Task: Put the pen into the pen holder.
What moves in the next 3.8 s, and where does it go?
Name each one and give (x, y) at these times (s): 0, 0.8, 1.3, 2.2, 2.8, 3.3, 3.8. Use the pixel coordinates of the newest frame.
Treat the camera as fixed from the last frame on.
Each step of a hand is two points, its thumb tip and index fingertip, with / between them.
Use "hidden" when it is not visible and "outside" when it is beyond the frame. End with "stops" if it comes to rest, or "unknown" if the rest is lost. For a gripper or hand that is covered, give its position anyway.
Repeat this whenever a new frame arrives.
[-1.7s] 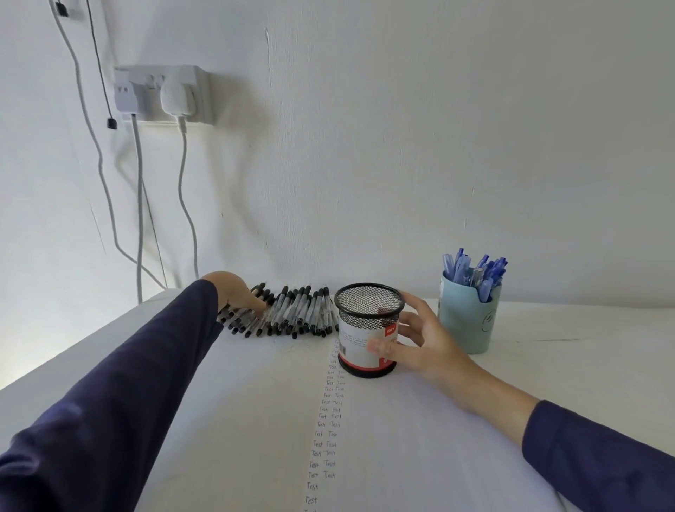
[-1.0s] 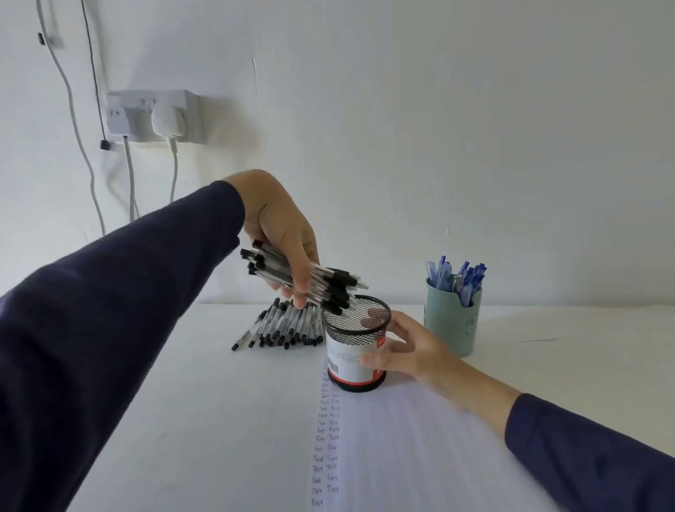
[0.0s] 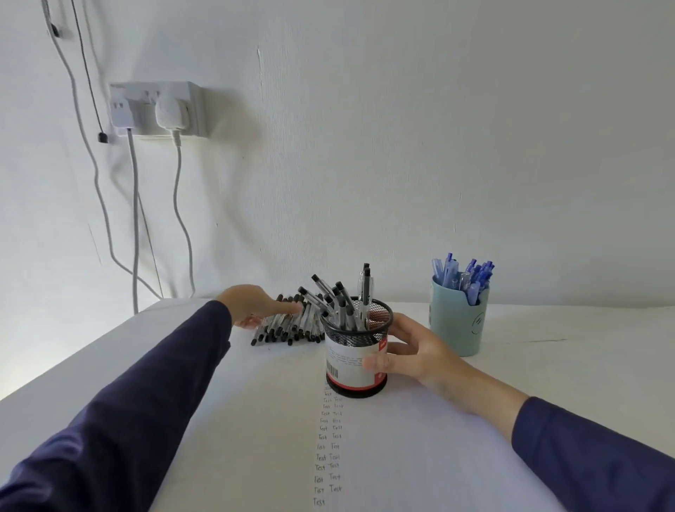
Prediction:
black mesh pen holder: (356, 350) (394, 342) (403, 346) stops
bunch of black pens: (272, 322) (255, 286) (336, 258) (396, 294) (395, 294) hidden hidden
left hand: (305, 303)/(265, 318) (277, 293)/(265, 297) (349, 277)/(344, 288) (408, 311)/(403, 292) (397, 242)/(412, 249) (344, 273)/(358, 276) (373, 236)/(379, 236)
right hand: (365, 364)/(363, 319) (369, 352)/(401, 304) (400, 381)/(400, 328) stops

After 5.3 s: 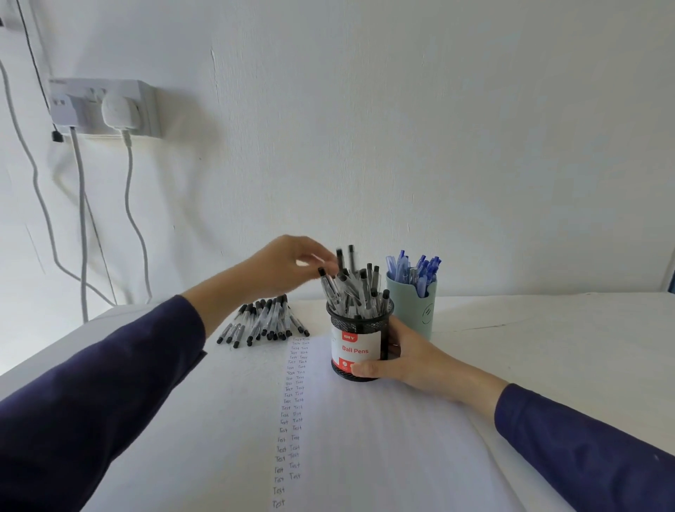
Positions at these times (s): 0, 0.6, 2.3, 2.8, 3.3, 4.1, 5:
bunch of black pens: hidden (253, 323) hidden (339, 262) (347, 268) (337, 266) hidden
bunch of black pens: (264, 321) (264, 321) (264, 321) (264, 321) (264, 321) (264, 321) (224, 335)
black ballpoint pen: hidden hidden hidden (337, 342) (296, 457) (296, 457) (293, 462)
left hand: (335, 272)/(340, 269) (288, 300)/(251, 307) unknown
right hand: (354, 370)/(358, 322) (355, 371)/(358, 326) (364, 377)/(359, 325) (364, 376)/(356, 324) (363, 377)/(357, 326) (364, 380)/(358, 328) (324, 431)/(313, 407)

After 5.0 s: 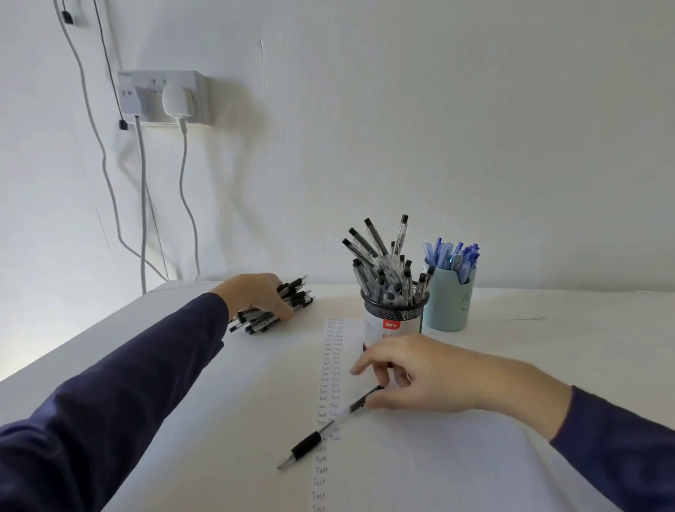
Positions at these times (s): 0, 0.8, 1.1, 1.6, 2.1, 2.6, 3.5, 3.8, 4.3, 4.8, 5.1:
bunch of black pens: (272, 307) (257, 328) (265, 350) (317, 386) (381, 304) (389, 227) (447, 236) (454, 227) (411, 230) (417, 243) (411, 253)
black ballpoint pen: (331, 426) (485, 244) (458, 277) (458, 277) (458, 277) hidden hidden hidden hidden hidden hidden
black ballpoint pen: hidden hidden hidden hidden hidden (419, 281) (452, 404) stops
black ballpoint pen: hidden hidden hidden hidden hidden hidden hidden (361, 302) (355, 311) (339, 335) (313, 252)
left hand: (289, 315)/(273, 287) (287, 330)/(269, 326) (290, 351)/(285, 352) (366, 390)/(352, 394) (351, 336)/(358, 313) (414, 198)/(426, 194) (422, 236)/(399, 240) (417, 249)/(393, 218) (410, 284)/(355, 207) (385, 341)/(376, 284) (357, 253)/(340, 222)
right hand: (361, 401)/(351, 379) (491, 221)/(508, 203) (440, 212)/(436, 186) (380, 382)/(361, 342) (375, 352)/(379, 363) (384, 247)/(385, 270) (458, 246)/(451, 252) (431, 253)/(418, 256) (397, 251)/(384, 254) (398, 266)/(390, 243) (391, 281)/(396, 253)

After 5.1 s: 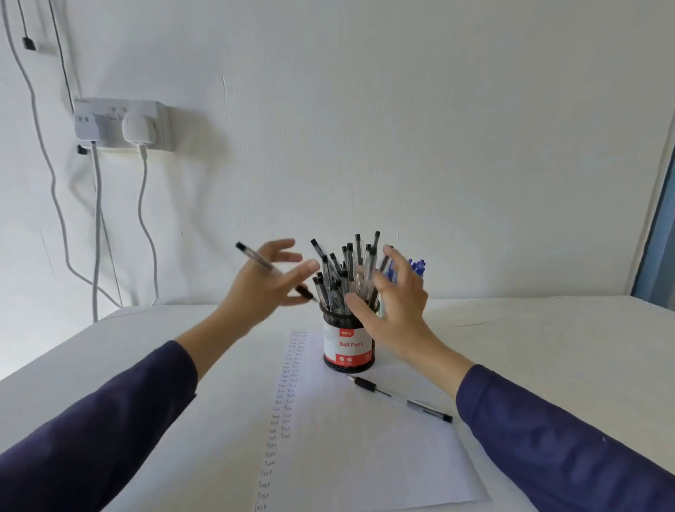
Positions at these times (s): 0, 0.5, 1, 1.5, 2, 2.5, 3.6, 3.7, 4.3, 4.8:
black mesh pen holder: (348, 340) (348, 340) (348, 340) (350, 340) (342, 340) (336, 339) (345, 324) (346, 323) (348, 337) (345, 353)
black ballpoint pen: (400, 398) (400, 398) (400, 398) (400, 398) (391, 408) (386, 262) hidden hidden hidden hidden
black ballpoint pen: (275, 271) (327, 272) hidden hidden hidden hidden hidden hidden hidden hidden
black ballpoint pen: hidden (435, 271) (399, 252) (383, 268) hidden hidden hidden hidden hidden hidden
left hand: (316, 270)/(300, 243) (372, 300)/(318, 230) (360, 265)/(364, 236) (382, 277)/(334, 238) (353, 293)/(322, 237) (332, 287)/(333, 287) (362, 278)/(319, 263) (354, 274)/(324, 263) (375, 298)/(366, 281) (351, 309)/(360, 290)
right hand: (347, 295)/(351, 269) (381, 258)/(391, 302) (375, 274)/(368, 278) (352, 303)/(370, 302) (420, 404)/(417, 392) (395, 248)/(386, 243) (314, 335)/(357, 297) (319, 336)/(352, 295) (330, 354)/(330, 312) (342, 371)/(324, 327)

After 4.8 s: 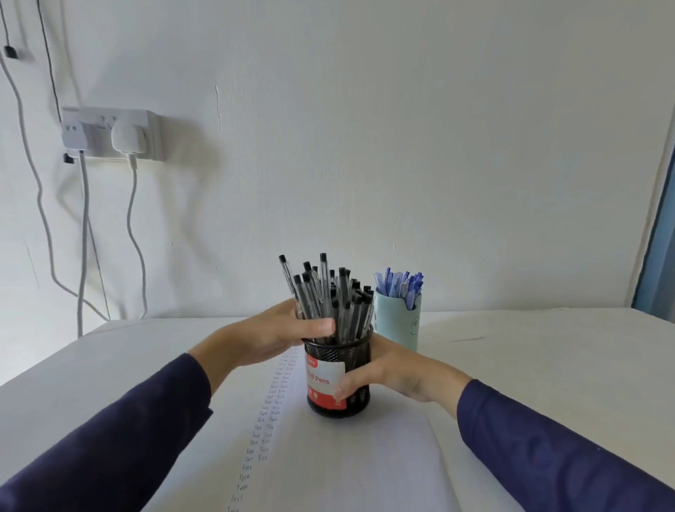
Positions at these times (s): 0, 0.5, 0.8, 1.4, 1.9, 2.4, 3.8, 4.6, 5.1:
black mesh pen holder: (339, 374) (337, 369) (338, 369) (331, 386) (341, 373) (336, 375) (326, 362) (318, 323) (316, 323)
teal cup of blue pens: (398, 322) (398, 322) (398, 322) (398, 322) (398, 322) (398, 322) (398, 322) (370, 306) (371, 314)
left hand: (345, 328)/(355, 306) (339, 258)/(336, 240) (347, 267)/(364, 281) (352, 334)/(357, 324) (347, 339)/(344, 305) (373, 279)/(357, 295) (340, 354)/(344, 315) (340, 310)/(314, 290) (330, 334)/(305, 303)
right hand: (336, 394)/(317, 346) (319, 385)/(322, 329) (322, 383)/(322, 330) (329, 402)/(308, 358) (327, 386)/(320, 334) (324, 383)/(318, 334) (363, 418)/(355, 368) (357, 314)/(379, 289) (356, 326)/(383, 300)

